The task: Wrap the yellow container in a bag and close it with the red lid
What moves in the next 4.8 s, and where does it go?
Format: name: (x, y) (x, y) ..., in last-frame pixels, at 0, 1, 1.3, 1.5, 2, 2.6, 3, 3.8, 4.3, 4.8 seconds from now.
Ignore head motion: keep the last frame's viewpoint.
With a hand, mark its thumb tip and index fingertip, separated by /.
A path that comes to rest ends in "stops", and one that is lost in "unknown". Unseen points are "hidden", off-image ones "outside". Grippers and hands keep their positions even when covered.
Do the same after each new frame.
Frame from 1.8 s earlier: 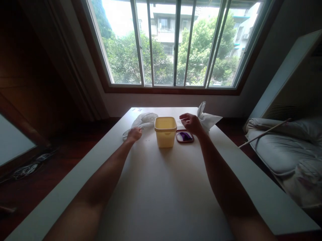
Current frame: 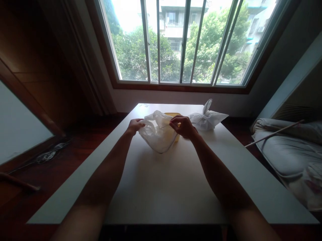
translucent white plastic bag: (158, 132) (158, 134) (160, 129) (161, 128) (160, 128) (154, 119) (158, 98) (173, 113) (169, 114) (172, 108)
left hand: (145, 125)/(145, 121) (140, 127)/(145, 127) (131, 123)/(142, 117) (135, 113)/(138, 111) (130, 116)/(133, 111) (132, 100)/(135, 99) unknown
right hand: (170, 124)/(170, 125) (184, 119)/(179, 114) (190, 117)/(186, 111) (190, 117)/(188, 111) (190, 121)/(188, 119) (177, 115)/(173, 111) (176, 97)/(177, 89) (198, 110)/(202, 101) (171, 113)/(173, 106) (183, 103)/(180, 102)

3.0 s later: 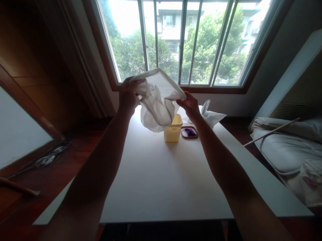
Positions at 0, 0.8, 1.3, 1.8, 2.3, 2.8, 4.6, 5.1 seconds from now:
translucent white plastic bag: (158, 100) (172, 114) (169, 114) (171, 109) (170, 114) (169, 117) (170, 123) (171, 123)
right hand: (175, 98)/(176, 91) (196, 111)/(200, 101) (171, 114)/(172, 107) (182, 104)/(179, 103) (172, 113)/(173, 116) (164, 117)/(169, 121) (183, 113)/(179, 120) (184, 120)/(183, 118)

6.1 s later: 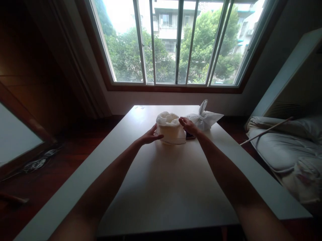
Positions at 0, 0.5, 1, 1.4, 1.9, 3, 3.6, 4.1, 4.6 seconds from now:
yellow plastic container: (169, 130) (169, 129) (168, 126) (169, 126) (177, 129) (174, 128) (175, 129) (177, 131) (177, 131)
translucent white plastic bag: (170, 129) (170, 129) (169, 128) (169, 128) (177, 131) (175, 132) (176, 132) (178, 134) (178, 135)
left hand: (163, 136)/(162, 121) (156, 118)/(155, 122) (160, 125)/(158, 126) (163, 128)/(160, 128) (170, 131)/(166, 130) (170, 133)/(165, 131) (168, 133)/(165, 131) (176, 128)/(175, 130) (184, 146)/(172, 141)
right hand: (179, 121)/(179, 118) (179, 117)/(180, 124) (178, 121)/(176, 119) (178, 122)/(178, 120) (171, 128)/(169, 129) (169, 128)/(169, 129) (183, 123)/(184, 119) (184, 123)/(183, 120) (185, 124)/(183, 122)

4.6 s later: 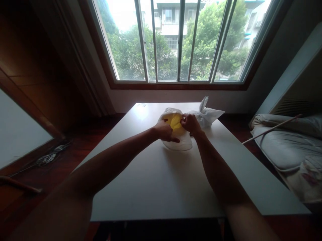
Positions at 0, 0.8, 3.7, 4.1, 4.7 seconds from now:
left hand: (180, 142)/(169, 137) (177, 148)/(179, 136) unknown

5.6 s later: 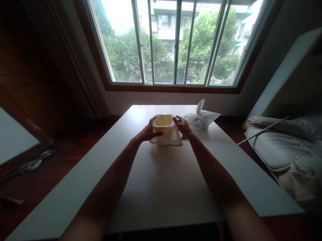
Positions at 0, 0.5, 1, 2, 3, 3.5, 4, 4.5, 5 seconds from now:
red ring-shaped lid: (185, 135) (185, 134) (186, 133) hidden (183, 110) (172, 112) (163, 113) (161, 118) (161, 119)
left hand: (162, 134)/(156, 116) (160, 136)/(151, 115) (158, 133)/(150, 115) (156, 122)/(157, 123) (157, 121)/(156, 120) (168, 127)/(161, 112) (158, 120)/(154, 114) (158, 125)/(155, 121) (158, 125)/(156, 122)
right hand: (173, 118)/(176, 116) (169, 138)/(171, 119) (182, 130)/(182, 127) unknown

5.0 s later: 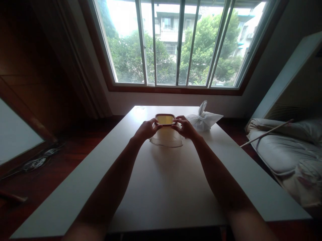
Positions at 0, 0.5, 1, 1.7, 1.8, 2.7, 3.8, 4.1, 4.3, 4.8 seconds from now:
right hand: (172, 127)/(172, 122) (174, 127)/(173, 121) (178, 121)/(175, 116) (171, 121)/(173, 119) (172, 122)/(173, 119) (173, 123)/(172, 123) stops

